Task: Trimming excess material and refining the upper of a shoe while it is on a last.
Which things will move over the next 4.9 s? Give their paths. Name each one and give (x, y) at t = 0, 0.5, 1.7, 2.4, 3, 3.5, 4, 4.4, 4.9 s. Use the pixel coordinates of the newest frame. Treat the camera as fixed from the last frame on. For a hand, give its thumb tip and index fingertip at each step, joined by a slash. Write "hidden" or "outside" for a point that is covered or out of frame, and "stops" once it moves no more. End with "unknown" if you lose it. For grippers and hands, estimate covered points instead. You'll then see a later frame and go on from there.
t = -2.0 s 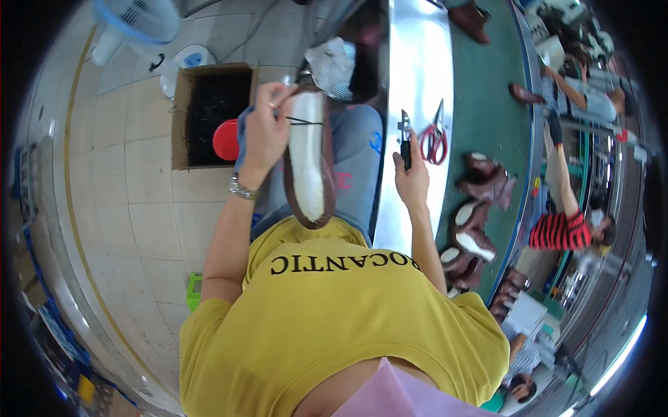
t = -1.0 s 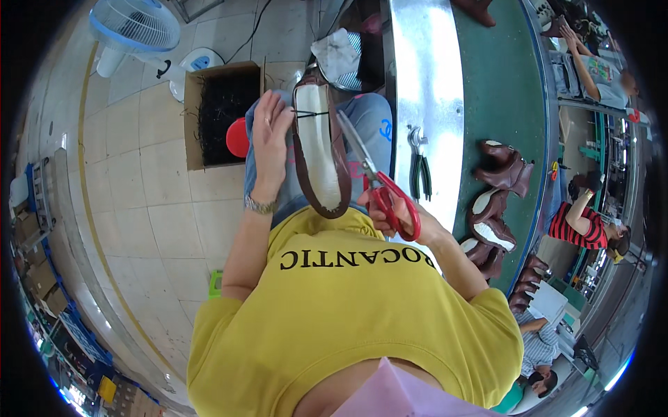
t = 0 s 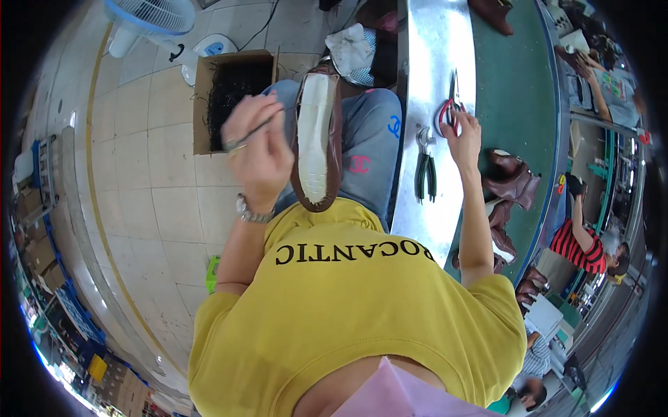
green-handled lasting pliers: (425, 163) (425, 163) (340, 146) (316, 99) (306, 141) (290, 209) (397, 163) (424, 131) (411, 137)
brown boot on a last: (316, 139) (316, 139) (322, 138) (319, 142) (319, 140) (322, 136) (361, 119) (379, 82) (374, 104)
left hand: (275, 112)/(276, 109) (214, 77)/(191, 66) (306, 124)/(322, 113) (320, 120)/(321, 99) (323, 156)/(312, 123) (324, 191)/(332, 181) (356, 189)/(353, 165) (389, 60)/(372, 58) (368, 121)/(380, 86)
right hand: (444, 123)/(452, 117) (357, 237)/(361, 240) (357, 164)/(333, 128) (337, 117)/(304, 86) (339, 152)/(297, 123) (343, 199)/(295, 177) (406, 183)/(399, 148) (416, 136)/(422, 109) (401, 141)/(406, 110)

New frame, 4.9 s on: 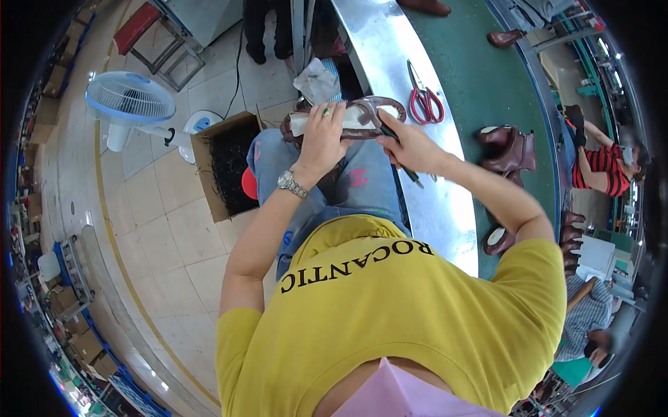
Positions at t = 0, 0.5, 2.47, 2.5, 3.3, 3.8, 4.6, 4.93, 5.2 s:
green-handled lasting pliers: (386, 133) (375, 74) (334, 95) (334, 95) (368, 88) (384, 154) (373, 153) (354, 159) (353, 159)
brown boot on a last: (344, 120) (337, 107) (336, 101) (336, 101) (338, 125) (312, 168) (329, 144) stops
left hand: (348, 138)/(344, 103) (352, 124)/(339, 92) (331, 124)/(315, 97) (331, 124)/(312, 96) (313, 140)/(268, 87) (316, 153)/(308, 138) (354, 174)/(320, 137) (351, 170)/(321, 142) (352, 173)/(323, 145)
right hand: (380, 142)/(375, 114) (376, 94)/(369, 62) (347, 109)/(333, 75) (348, 112)/(332, 80) (370, 106)/(363, 77) (373, 164)/(375, 137) (383, 170)/(372, 143) (372, 165)/(369, 147) (380, 170)/(369, 151)

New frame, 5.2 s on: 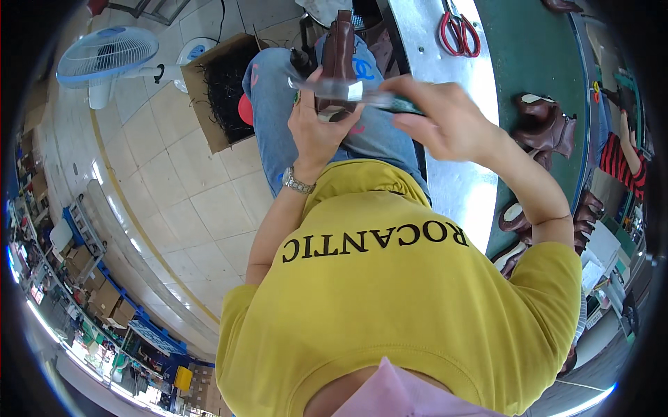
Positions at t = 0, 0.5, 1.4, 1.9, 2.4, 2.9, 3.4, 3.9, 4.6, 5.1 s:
green-handled lasting pliers: (360, 96) (444, 105) (445, 109) (445, 109) (445, 109) (446, 108) (447, 106) (413, 82) (337, 57) (309, 29)
brown boot on a last: (336, 69) (321, 72) (535, 68) (532, 86) stops
brown boot on a last: outside outside outside outside outside (361, 70) (272, 99) (310, 99) stops
thin black band: hidden hidden hidden hidden hidden hidden (259, 121) (290, 64) stops
left hand: (360, 108)/(323, 73) (344, 108)/(301, 72) (291, 104)/(261, 85) (294, 96)/(265, 76) (279, 59)/(242, 40) (364, 131)/(328, 43) (274, 128)/(266, 105) (302, 68)/(300, 67) (280, 34)/(287, 24) (283, 35)/(289, 24)
right hand: (396, 119)/(382, 90) (441, 122)/(458, 103) (509, 40)/(521, 37) outside unknown

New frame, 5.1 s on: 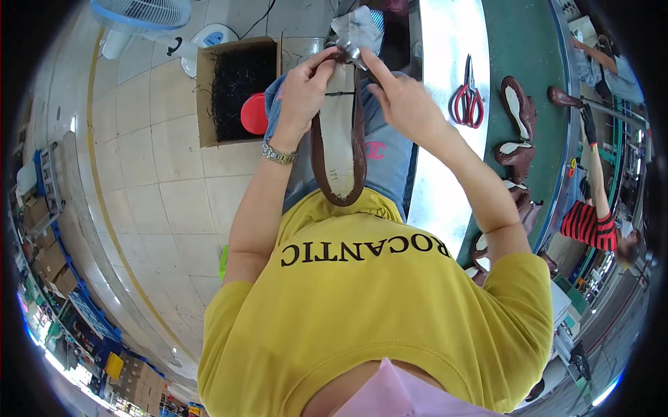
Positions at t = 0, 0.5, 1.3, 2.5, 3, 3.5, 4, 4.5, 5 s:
red-handled scissors: (468, 96) (468, 96) (455, 107) (466, 101) (464, 112) stops
green-handled lasting pliers: (362, 67) (411, 86) (438, 152) (438, 152) (433, 144) (355, 134) (344, 74) (330, 102) (320, 128)
thin black band: (339, 94) (339, 94) (339, 94) (290, 102) hidden hidden hidden hidden hidden
left hand: (332, 60)/(338, 52) (314, 95)/(305, 72) (312, 123)/(306, 135) (302, 96)/(302, 98) (227, 71)/(203, 61) (316, 97)/(329, 89) (331, 101)/(327, 76) (329, 120)/(326, 91) (337, 144)/(315, 110)
right hand: (372, 85)/(361, 50) (403, 111)/(412, 73) (449, 118)/(442, 114) (462, 113)/(476, 107) (433, 142)/(436, 127) (387, 144)/(347, 120) (380, 89)/(346, 61) (357, 116)/(322, 87) (345, 146)/(314, 107)

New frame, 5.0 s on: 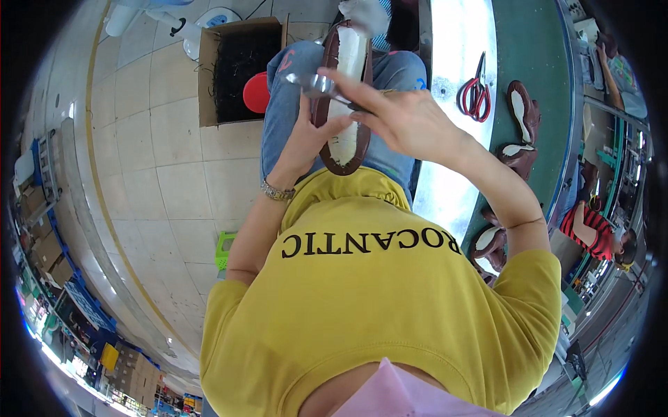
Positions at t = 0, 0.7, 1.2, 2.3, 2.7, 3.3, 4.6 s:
green-handled lasting pliers: (336, 93) (458, 120) (447, 64) (445, 43) (458, 35) (439, 58) (384, 32)
brown boot on a last: (343, 99) (402, 46) (385, 45) (386, 44) (393, 50) (391, 51) (399, 42)
left hand: (348, 118)/(325, 85) (420, 35)/(413, 24) (395, 66)/(401, 30) (404, 66)/(402, 35) (409, 72)/(407, 47) (400, 67)/(391, 48) (368, 73)/(341, 12)
right hand: (358, 116)/(330, 72) (454, 131)/(462, 100) (447, 73)/(433, 48) (448, 56)/(449, 29) (452, 58)/(458, 23) (440, 63)/(436, 25) (397, 54)/(391, 14)

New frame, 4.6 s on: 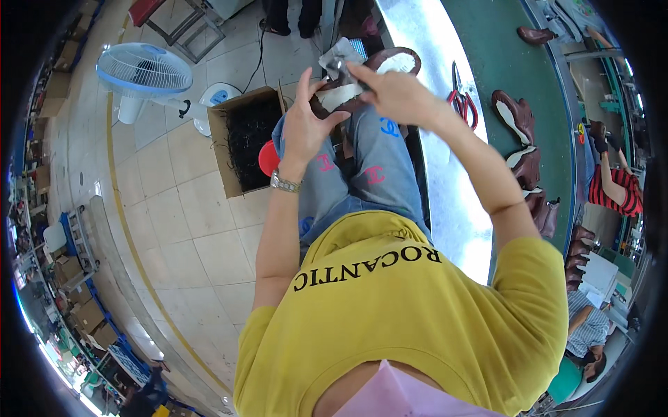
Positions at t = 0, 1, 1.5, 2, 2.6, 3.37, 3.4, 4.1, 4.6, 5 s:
green-handled lasting pliers: (353, 76) (424, 118) (444, 158) (444, 158) (444, 158) (444, 158) (444, 158) (444, 158) (447, 153) (437, 160)
brown boot on a last: (363, 81) (335, 149) (361, 138) (377, 111) (505, 84) stops
brown boot on a last: outside outside outside outside outside outside outside (408, 79) (315, 121) (313, 155)
left hand: (348, 116)/(310, 72) (352, 149)/(337, 123) (378, 185)/(350, 102) (402, 162)/(362, 82) (318, 149)/(294, 122) (319, 139)/(293, 112) (319, 139)/(293, 111) (396, 138)/(371, 49) (329, 171)/(295, 114) (306, 131)/(313, 132)
right hand: (366, 92)/(349, 59) (420, 136)/(432, 102) (412, 167)/(420, 133) (414, 155)/(410, 139) (472, 60)/(471, 56) outside outside (433, 15)/(417, 10) (444, 161)/(453, 138) (434, 152)/(441, 138)

